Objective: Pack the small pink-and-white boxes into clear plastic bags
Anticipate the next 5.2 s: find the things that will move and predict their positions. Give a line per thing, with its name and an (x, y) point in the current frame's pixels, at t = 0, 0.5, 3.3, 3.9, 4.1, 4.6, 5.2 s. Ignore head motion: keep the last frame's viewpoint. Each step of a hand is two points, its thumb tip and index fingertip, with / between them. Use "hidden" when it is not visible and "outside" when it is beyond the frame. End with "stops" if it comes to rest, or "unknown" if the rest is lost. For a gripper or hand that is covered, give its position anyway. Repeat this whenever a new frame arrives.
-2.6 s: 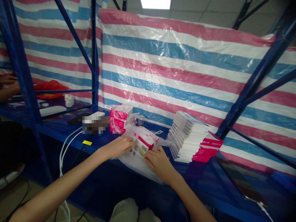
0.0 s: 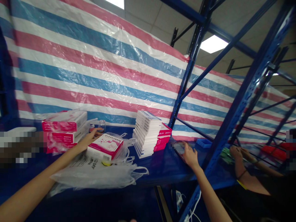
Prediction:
small pink-and-white box: (105, 147) (106, 146) (164, 122) (164, 127) stops
clear plastic bag: (99, 162) (97, 163) (103, 150) (103, 145) (103, 144) (103, 139) (103, 137)
left hand: (103, 137)/(104, 131) (101, 135)/(102, 134) (115, 138)/(114, 142) (105, 122)/(111, 123) (105, 123)/(111, 123) (82, 116)/(88, 122) (57, 115)/(61, 109)
right hand: (186, 153)/(183, 143) (126, 161)/(117, 152) (164, 110)/(169, 107) (120, 133)/(121, 124) (118, 136)/(120, 129) (134, 129)/(134, 129) (134, 125)/(137, 126)

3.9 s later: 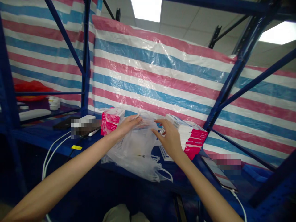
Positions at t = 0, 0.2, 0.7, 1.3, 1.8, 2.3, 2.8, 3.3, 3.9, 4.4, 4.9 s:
clear plastic bag: (140, 136) (140, 135) (141, 131) (140, 130) (135, 146) (131, 147) (138, 134) (136, 140) (132, 137) (136, 143) (128, 149)
left hand: (143, 118)/(146, 120) (143, 119)/(146, 120) (130, 111)/(132, 117) (117, 109)/(118, 106) (128, 152)/(132, 148) (127, 144)/(132, 137) (105, 121)/(110, 121) (130, 121)/(131, 107) (124, 111)/(126, 107) (123, 151)/(118, 145) (132, 165)/(136, 149)
right hand: (153, 129)/(154, 122) (152, 131)/(153, 126) (164, 129)/(164, 129) (164, 126)/(167, 127) (152, 133)/(153, 132) (139, 153)/(137, 145) (171, 129)/(171, 130) (155, 113)/(156, 113) (147, 127)/(144, 127) (141, 128)/(140, 128) (133, 135)/(132, 132)

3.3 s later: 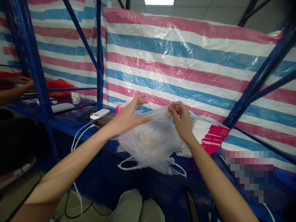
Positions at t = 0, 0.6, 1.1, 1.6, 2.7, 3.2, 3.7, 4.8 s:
clear plastic bag: (150, 133) (145, 129) (149, 137) (141, 141) (141, 141) (144, 157) stops
small pink-and-white box: (125, 109) (125, 109) (125, 109) (125, 109) (127, 110) (126, 109) (124, 105) (156, 142)
clear plastic bag: (128, 107) (128, 107) (128, 107) (128, 107) (129, 108) (129, 107) (126, 103) (153, 140)
left hand: (144, 114)/(145, 99) (137, 104)/(139, 101) (137, 142)/(132, 137) (146, 156)/(149, 142) (127, 102)/(125, 101) (124, 101)/(124, 100) (125, 94)/(127, 94) (147, 128)/(156, 124)
right hand: (170, 106)/(170, 107) (161, 121)/(157, 121) (153, 122)/(152, 122) (145, 128)/(144, 126) (139, 126)/(138, 122) (149, 133)/(147, 131) (153, 133)/(150, 133) (164, 131)/(161, 131)

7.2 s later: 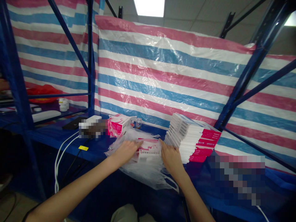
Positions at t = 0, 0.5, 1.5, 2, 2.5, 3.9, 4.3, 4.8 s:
small pink-and-white box: (150, 150) (150, 151) (150, 150) (149, 150) (150, 152) (141, 148) (144, 146) (169, 118)
clear plastic bag: (146, 153) (143, 149) (142, 151) (139, 152) (136, 154) (130, 151) (129, 149) (139, 149)
left hand: (135, 146)/(142, 142) (139, 137)/(136, 142) (139, 139)/(140, 140) (135, 152)/(140, 152) (134, 168)/(138, 167) (143, 154)/(141, 140) (140, 158)/(136, 138) (143, 149)/(145, 145)
right hand: (162, 148)/(160, 141) (161, 143)/(157, 137) (159, 145)/(155, 140) (169, 165)/(163, 157) (168, 165)/(163, 161) (147, 161)/(138, 139) (148, 150)/(146, 134) (170, 112)/(173, 104)

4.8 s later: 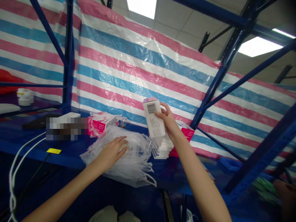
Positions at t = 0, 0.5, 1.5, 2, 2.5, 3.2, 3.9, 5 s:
small pink-and-white box: (154, 118) (189, 116) (188, 124) stops
clear plastic bag: (123, 148) (123, 146) (127, 144) (127, 146) (126, 145) (128, 142) (124, 140) (122, 156)
left hand: (127, 148)/(129, 144) (153, 138)/(154, 137) (138, 130)/(137, 131) (133, 126)/(134, 127) (130, 132)/(131, 127) (118, 120)/(116, 116) (107, 113)/(106, 105) (115, 174)/(113, 169)
right hand: (155, 112)/(158, 105) (177, 110)/(192, 109) (175, 116)/(173, 115) (143, 142)/(141, 136) (146, 149)/(144, 142) (155, 140)/(153, 139) (148, 134)/(146, 133) (133, 173)/(134, 164)

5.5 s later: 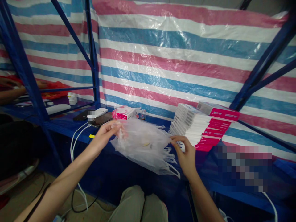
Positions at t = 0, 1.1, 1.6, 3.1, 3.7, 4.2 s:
clear plastic bag: (142, 139) (137, 132) (140, 124) (142, 138) (140, 138) (139, 139)
left hand: (123, 126)/(124, 131) (147, 101)/(148, 101) (126, 101)/(124, 93) (140, 142)/(143, 135) (138, 143)/(143, 134) (152, 149)/(153, 137)
right hand: (172, 141)/(173, 141) (165, 100)/(160, 94) (158, 121)/(154, 121) (140, 121)/(140, 120) (140, 120)/(140, 120) (153, 109)/(152, 107)

